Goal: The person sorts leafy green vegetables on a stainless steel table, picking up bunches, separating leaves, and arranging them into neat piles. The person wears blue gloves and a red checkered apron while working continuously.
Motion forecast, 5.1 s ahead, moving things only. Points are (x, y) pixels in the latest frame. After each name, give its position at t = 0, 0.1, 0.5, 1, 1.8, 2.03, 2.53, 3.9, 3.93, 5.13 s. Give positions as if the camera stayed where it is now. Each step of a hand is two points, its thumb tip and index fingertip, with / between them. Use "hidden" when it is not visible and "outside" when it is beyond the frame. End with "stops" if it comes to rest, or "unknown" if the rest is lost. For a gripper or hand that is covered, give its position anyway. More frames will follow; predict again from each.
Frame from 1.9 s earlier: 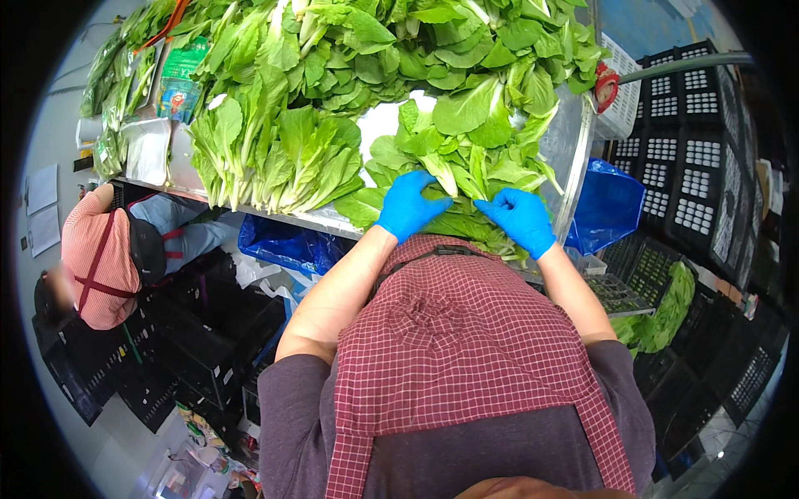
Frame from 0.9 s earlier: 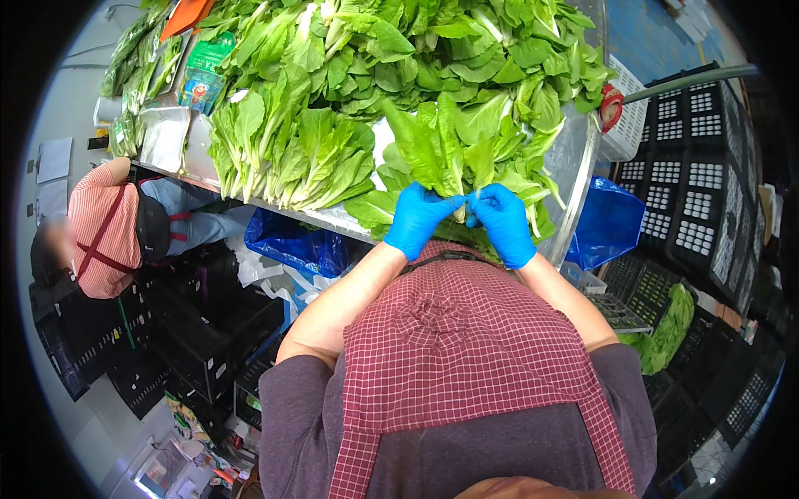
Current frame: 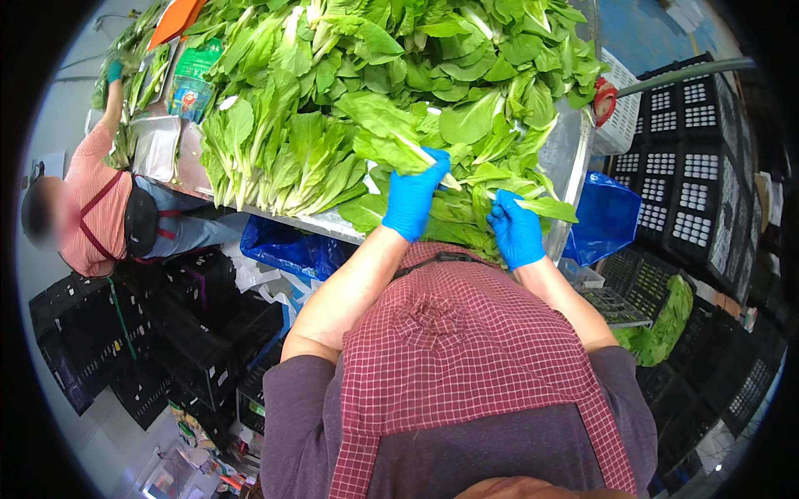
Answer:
bunch of leafy greens: (393, 137) (403, 129) (399, 133) (319, 128) (413, 150) (395, 151) (377, 143) (381, 157) (381, 157) (330, 142)
left hand: (448, 168)/(447, 161) (451, 156)/(451, 152) (426, 182)/(418, 174) (362, 172)/(359, 157) (440, 193)/(438, 176) (432, 185)/(427, 166) (405, 174)/(404, 160) (404, 186)/(409, 182) (406, 185)/(411, 181) (375, 167)/(381, 167)
right hand: (499, 196)/(493, 196) (488, 204)/(476, 205) (483, 176)/(480, 165) (466, 172)/(463, 161) (444, 204)/(442, 210) (470, 183)/(456, 187) (476, 165)/(475, 157) (499, 142)/(495, 132) (506, 144)/(502, 133) (470, 193)/(465, 196)

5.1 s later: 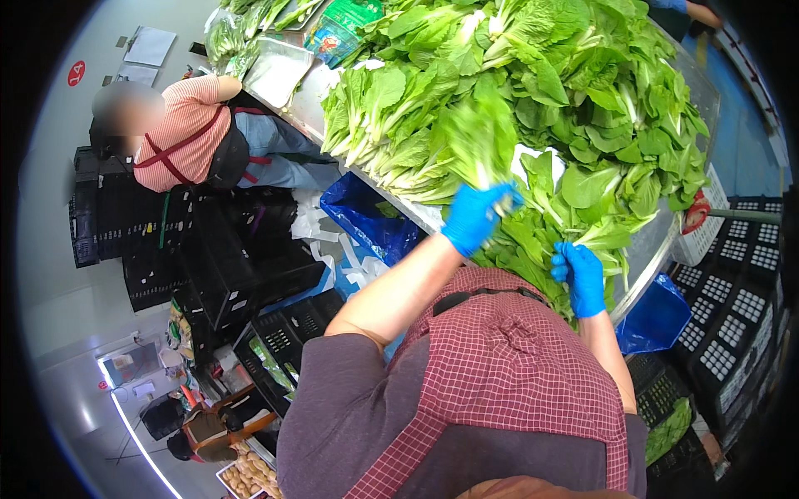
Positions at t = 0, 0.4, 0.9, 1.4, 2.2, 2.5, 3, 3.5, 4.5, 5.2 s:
bunch of leafy greens: (478, 147) (366, 87) (377, 83) (370, 103) (370, 103) (370, 103) (370, 103) (370, 103) (370, 103) hidden
bunch of leafy greens: hidden hidden (628, 171) (631, 167) (558, 197) (542, 194) (502, 206) (488, 192) (525, 196) (532, 197)
left hand: (504, 188)/(508, 191) (373, 111)/(354, 96) (374, 108)/(355, 93) (517, 202)/(520, 182) (557, 241)/(555, 223) (549, 241)/(550, 227) (537, 248)/(542, 240) (524, 234)/(531, 215) (550, 243)/(555, 224) (551, 250)/(553, 234)
right hand: (568, 247)/(561, 248) (589, 244)/(583, 246) (611, 189)/(605, 172) (621, 184)/(619, 179) (553, 252)/(552, 244) (559, 248)/(555, 246) (569, 247)/(566, 242) (584, 187)/(570, 171) (560, 257)/(569, 253) (551, 260)/(555, 253)

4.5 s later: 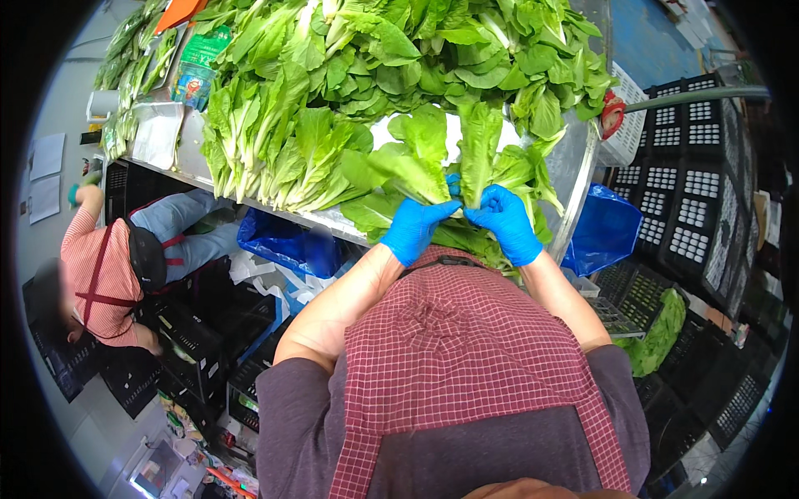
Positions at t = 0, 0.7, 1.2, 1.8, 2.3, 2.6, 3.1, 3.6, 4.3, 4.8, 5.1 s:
bunch of leafy greens: (409, 166) (419, 163) (423, 158) (394, 166) (359, 170) (395, 175) (394, 170) (422, 162) (408, 159) stops
left hand: (453, 203)/(453, 180) (457, 209)/(455, 191) (453, 206)/(447, 188) (438, 211)/(436, 199) (419, 208)/(419, 197) (428, 206)/(429, 192) (427, 205)/(429, 190) (459, 198)/(459, 181) (436, 194)/(432, 180) stops
right hand: (470, 212)/(478, 204) (462, 218)/(464, 210) (454, 216)/(457, 205) (452, 195)/(455, 191) (528, 140)/(523, 130) (570, 152)/(563, 139) (588, 172)/(587, 164) (514, 198)/(513, 193) (522, 112)/(541, 104) (528, 180)/(541, 159) (514, 189)/(525, 184)

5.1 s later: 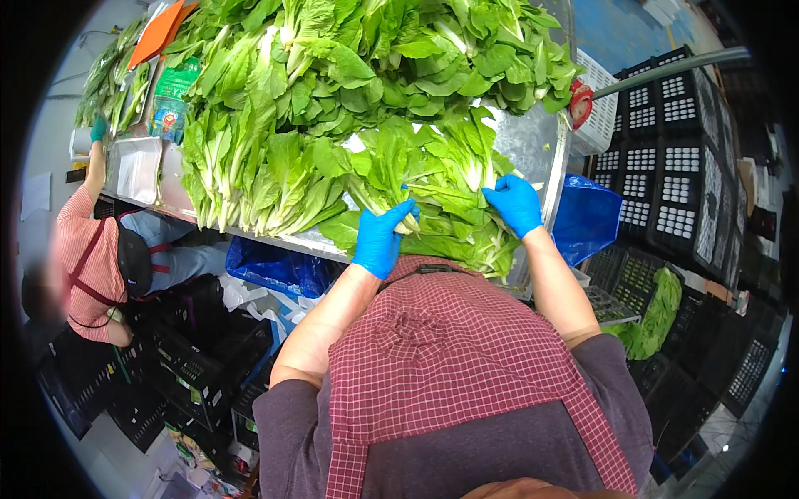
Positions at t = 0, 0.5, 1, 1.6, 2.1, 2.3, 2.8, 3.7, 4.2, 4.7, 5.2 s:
bunch of leafy greens: (377, 175) (395, 168) (400, 167) (400, 164) (395, 165) (385, 165) (316, 171) (383, 160) (385, 157) (387, 163) (346, 170)
left hand: (406, 205)/(404, 193) (431, 195)/(428, 186) (440, 196)/(435, 184) (430, 201)/(424, 183) (415, 200)/(416, 188) (413, 201)/(414, 187) (363, 191)/(358, 180) (412, 192)/(413, 184) (417, 192)/(415, 185) (414, 196)/(418, 188) (380, 196)/(377, 185)
right hand: (487, 190)/(499, 184) (468, 190)/(478, 185) (459, 202)/(465, 199) (443, 211)/(445, 211) (423, 220)/(423, 210) (420, 212)/(422, 197) (450, 189)/(464, 178) (469, 174)/(480, 173) (468, 175)/(474, 165) (422, 220)/(432, 211) (451, 152)/(450, 135)

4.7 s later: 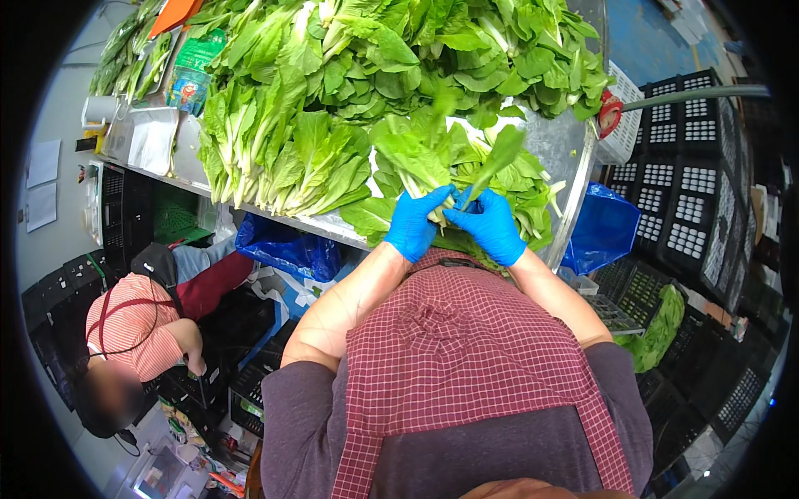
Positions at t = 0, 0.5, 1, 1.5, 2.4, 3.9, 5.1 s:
bunch of leafy greens: (418, 152) (375, 155) (413, 151) (425, 153) (406, 150) (386, 146) (231, 121)
left hand: (443, 188)/(447, 180) (409, 185)/(406, 173) (443, 184)/(442, 171) (441, 192)/(443, 180) (427, 184)/(426, 171) (417, 180)/(416, 166) (243, 119)/(228, 118)
right hand: (449, 213)/(460, 205) (480, 147)/(480, 131) (509, 168)/(514, 159) (486, 157)/(485, 144) (521, 184)/(517, 181) (466, 199)/(471, 201) (438, 183)/(441, 166)

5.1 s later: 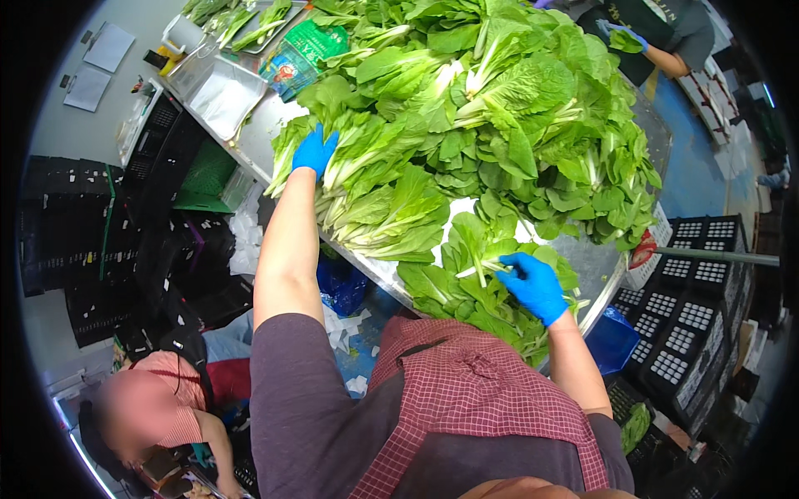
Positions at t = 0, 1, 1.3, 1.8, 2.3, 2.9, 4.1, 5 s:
broad-leaved bok choy: hidden (459, 48) (481, 148) (508, 248) (510, 260) (456, 225) (474, 192) (492, 245)
left hand: (336, 130)/(318, 120) (459, 75)/(448, 69) (502, 212)/(492, 189) (514, 302)/(512, 291) (526, 312)/(526, 298) (493, 281)/(507, 267) (475, 234)/(474, 230) (501, 295)/(501, 290)
right hand: (503, 277)/(507, 262) (480, 301)/(482, 288) (501, 279)/(508, 263) (505, 311)/(511, 302) (534, 324)/(523, 317) (533, 298)/(531, 292) (475, 253)/(480, 255) (493, 315)/(501, 307)

